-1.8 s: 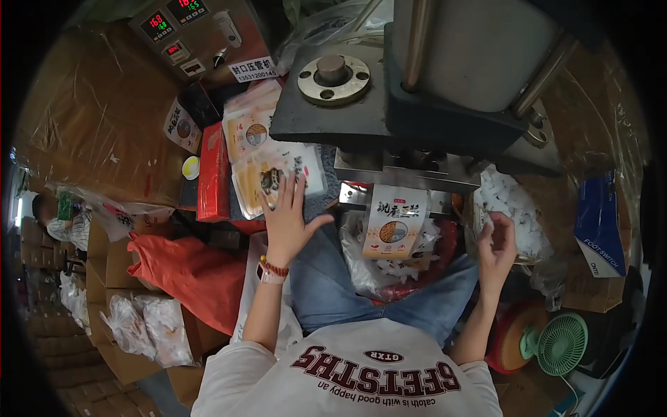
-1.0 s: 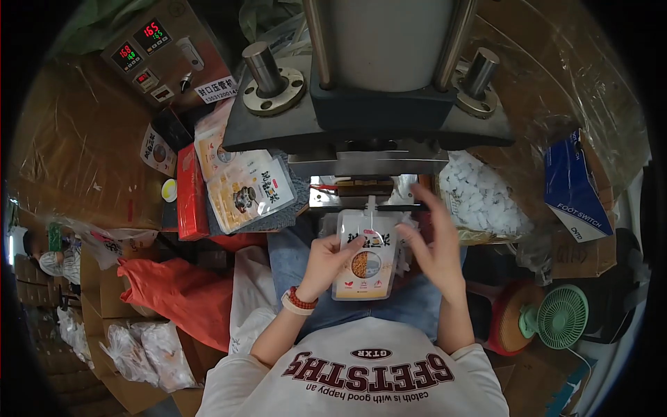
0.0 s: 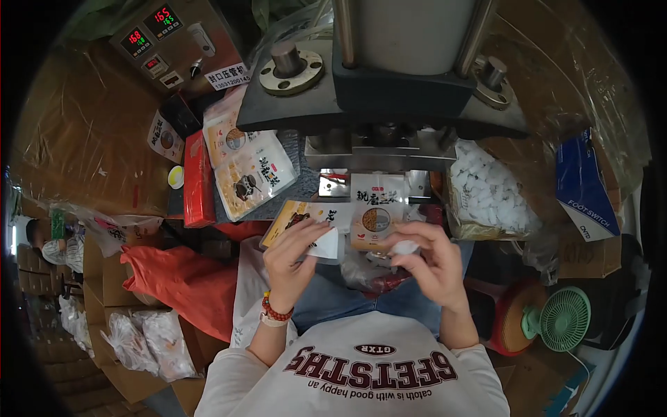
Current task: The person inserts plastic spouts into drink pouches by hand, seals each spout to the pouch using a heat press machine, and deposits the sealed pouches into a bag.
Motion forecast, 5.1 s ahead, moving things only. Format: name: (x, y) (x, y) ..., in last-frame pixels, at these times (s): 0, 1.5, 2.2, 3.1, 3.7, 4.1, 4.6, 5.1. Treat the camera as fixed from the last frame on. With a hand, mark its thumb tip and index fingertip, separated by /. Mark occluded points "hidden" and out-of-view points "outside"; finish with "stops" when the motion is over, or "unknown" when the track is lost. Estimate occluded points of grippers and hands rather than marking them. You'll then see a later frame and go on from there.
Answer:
printed drink pouch: (307, 229) (378, 206) hidden hidden hidden hidden hidden hidden
printed drink pouch: (255, 181) (305, 229) (378, 213) (378, 221) hidden hidden hidden hidden
printed drink pouch: hidden (260, 185) (260, 185) (325, 238) (377, 216) (378, 207) (378, 207) hidden
printed drink pouch: hidden hidden hidden (252, 173) (252, 173) (266, 180) (319, 247) (376, 235)
white plastic spout: hidden (370, 236) hidden (379, 196) hidden hidden hidden hidden
white plastic spout: hidden hidden hidden (365, 238) (370, 228) (374, 222) (378, 214) hidden
white plastic spout: hidden hidden hidden hidden hidden hidden (366, 239) (380, 183)
left hand: (310, 248)/(324, 226) (308, 248)/(323, 227) (370, 189)/(375, 192) (324, 261)/(345, 243) (370, 184)/(375, 195) (310, 215)/(289, 178) (319, 258)/(334, 240) (369, 207)/(374, 217)
right hand: (393, 260)/(394, 241) (374, 247)/(376, 230) (463, 186)/(468, 169) (387, 261)/(369, 241) (462, 194)/(462, 181) (459, 199)/(464, 178) (378, 258)/(379, 236) (459, 203)/(473, 175)

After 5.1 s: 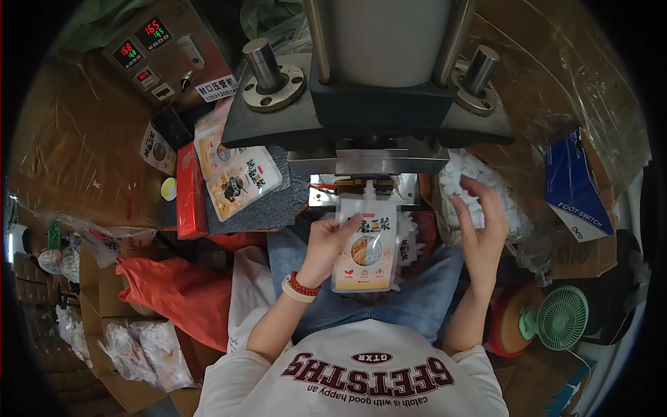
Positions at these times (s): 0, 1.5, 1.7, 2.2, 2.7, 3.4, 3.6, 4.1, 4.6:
printed drink pouch: (365, 245) (380, 233) hidden hidden hidden hidden hidden hidden hidden
printed drink pouch: (243, 182) (344, 266) (368, 258) (366, 222) (366, 222) hidden hidden hidden hidden
printed drink pouch: hidden (258, 193) (258, 193) (258, 193) (301, 239) (365, 250) (366, 229) (369, 225) hidden
printed drink pouch: hidden hidden hidden hidden (242, 185) (242, 185) (242, 185) (265, 215) (315, 251)
white plastic spout: hidden (361, 254) (374, 210) hidden hidden hidden hidden hidden hidden
white plastic spout: hidden hidden hidden hidden (455, 201) (369, 198) hidden hidden hidden
left hand: (358, 216)/(364, 226) (336, 269)/(350, 253) (365, 244)/(362, 246) (328, 204)/(308, 182) (295, 256)/(302, 238) (363, 235)/(365, 240) (360, 205)/(368, 209) (293, 240)/(286, 209) (316, 272)/(328, 255)
right hand: (447, 210)/(460, 182) (384, 274)/(374, 248) (406, 226)/(412, 199) (452, 198)/(450, 180) (450, 213)/(460, 197) (430, 221)/(441, 196) (454, 199)/(458, 186) (455, 202)/(454, 185) (386, 266)/(394, 244)

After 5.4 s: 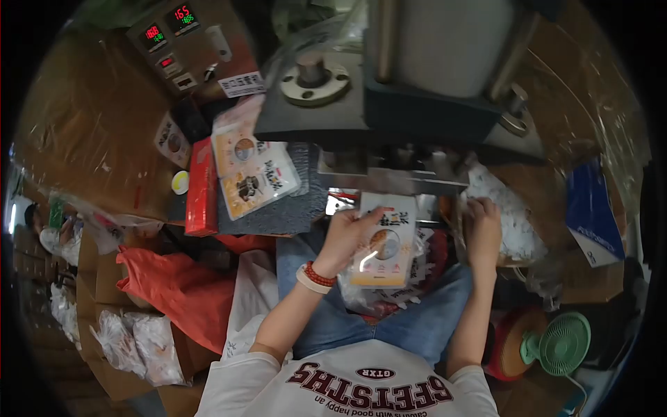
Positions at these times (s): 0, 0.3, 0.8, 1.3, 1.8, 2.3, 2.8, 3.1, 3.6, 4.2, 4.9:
printed drink pouch: (257, 183) (256, 187) (315, 252) (282, 229) (370, 292) (393, 278) (390, 245) (389, 241) (389, 241) hidden hidden
printed drink pouch: hidden hidden (261, 186) (261, 186) (261, 186) (261, 186) (261, 186) (272, 193) (338, 267) (386, 241) (388, 236)
printed drink pouch: hidden hidden hidden hidden hidden hidden hidden hidden (260, 185) (260, 185) (302, 245)
white plastic spout: hidden hidden (375, 259) (390, 264) (393, 277) (400, 265) (398, 241) (396, 226) (393, 203) hidden hidden
left hand: (380, 210)/(387, 216) (306, 210)/(280, 183) (321, 276)/(334, 261) (292, 240)/(295, 222) (344, 288)/(362, 274) (358, 277)/(366, 266) (378, 214)/(383, 218) (306, 223)/(287, 191) (326, 283)/(346, 262) (379, 215)/(387, 218) (299, 265)/(311, 248)
right hand: (470, 215)/(473, 202) (477, 218)/(481, 212) (395, 283)/(387, 256) (400, 276)/(402, 260) (406, 286)/(407, 272) (406, 281)/(408, 255) (469, 213)/(469, 205) (475, 214)/(474, 197) (391, 285)/(389, 272) (479, 209)/(482, 196) (408, 272)/(416, 255)

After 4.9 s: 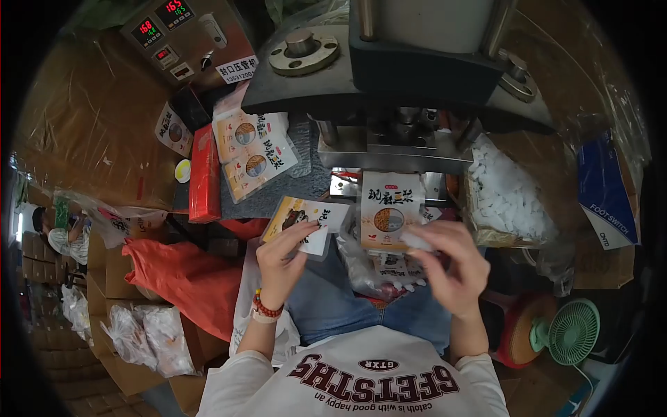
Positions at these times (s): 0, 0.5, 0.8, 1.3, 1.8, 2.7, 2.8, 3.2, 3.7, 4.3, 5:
printed drink pouch: (304, 225) (384, 258) (392, 219) (392, 213) (392, 213) hidden hidden hidden hidden hidden hidden
printed drink pouch: (261, 165) (261, 165) (261, 165) (277, 192) (290, 221) (396, 221) (403, 222) (369, 219) hidden hidden hidden
stack of printed drink pouches: (246, 125) (246, 125) (246, 125) (246, 125) (246, 125) (246, 125) (246, 125) (245, 123) (237, 129) (261, 123) (264, 159)
white plastic spout: (415, 241) (397, 206) hidden hidden hidden hidden hidden hidden hidden hidden hidden
white plastic spout: hidden hidden hidden (499, 184) (405, 248) hidden hidden hidden hidden hidden hidden
left hand: (301, 247)/(314, 228) (382, 243)/(384, 245) (385, 191)/(390, 197) (295, 220)/(292, 193) (296, 242)/(302, 225) (378, 189)/(377, 203) (382, 187)/(384, 199) (292, 155)/(268, 133) (307, 199)/(284, 166) (246, 94)/(234, 104) (290, 157)/(272, 138)
right hand: (413, 251)/(421, 231) (446, 229)/(461, 195) (484, 201)/(490, 187) (494, 195)/(497, 179) (404, 254)/(408, 229) (398, 339)/(401, 316) (404, 392)/(408, 385) (325, 363)/(300, 334) (331, 334)/(315, 318) (284, 270)/(278, 258) (404, 222)/(400, 209)

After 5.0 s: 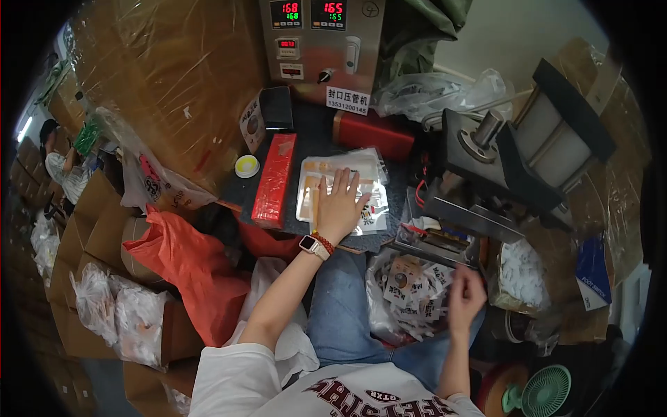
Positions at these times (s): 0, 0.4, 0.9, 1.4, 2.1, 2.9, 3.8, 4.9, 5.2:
printed drink pouch: hidden (356, 239) (374, 247) (425, 269) (452, 293) (468, 262) hidden hidden hidden
printed drink pouch: hidden hidden hidden (348, 201) (348, 201) (369, 249) (456, 289) (467, 255) hidden
printed drink pouch: hidden hidden hidden hidden hidden (367, 201) (367, 201) (393, 267) (429, 297)
white plastic spout: hidden hidden hidden (494, 312) (445, 258) hidden hidden hidden hidden
white plastic spout: hidden hidden hidden hidden hidden (508, 273) (480, 272) (472, 235) hidden
left hand: (368, 197)/(355, 174) (362, 259)/(373, 242) (363, 255)/(372, 240) (384, 277)/(402, 261) (434, 283)/(432, 286) (366, 270)/(385, 255) (428, 302)/(427, 299) (392, 284)/(415, 269) (431, 297)/(427, 297)
right hand: (458, 275)/(457, 265) (506, 271)/(510, 261) (505, 272)/(507, 264) (487, 323)/(497, 304) (510, 276)/(519, 260) (483, 294)/(489, 275) (471, 292)/(486, 267) (445, 293)/(453, 277) (455, 288)/(463, 268)

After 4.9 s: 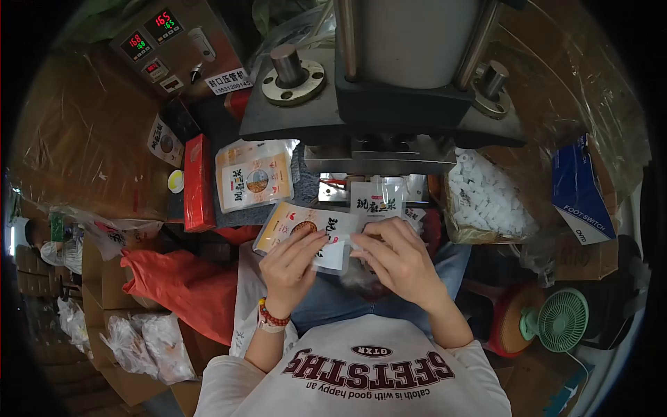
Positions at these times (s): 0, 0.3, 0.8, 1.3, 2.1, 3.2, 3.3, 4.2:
printed drink pouch: (305, 237) (370, 252) (381, 226) (384, 219) hidden hidden hidden hidden
printed drink pouch: hidden hidden hidden hidden (276, 209) (378, 223) (376, 220) hidden
printed drink pouch: hidden hidden hidden hidden hidden (256, 180) (256, 180) (273, 205)
white plastic spout: (354, 242) (387, 225) hidden hidden hidden hidden hidden hidden
left hand: (305, 257)/(320, 236) (366, 254)/(364, 254) (366, 194)/(371, 200) (210, 189)/(203, 179) (291, 232)/(299, 209) (370, 195)/(375, 198) (353, 197)/(351, 195) (297, 218)/(293, 203)
right hand: (359, 257)/(359, 238) (379, 245)/(384, 218) (458, 206)/(461, 191) (458, 198)/(460, 188) (405, 240)/(409, 232) (461, 207)/(461, 198) (463, 206)/(461, 198) (365, 264)/(364, 243)

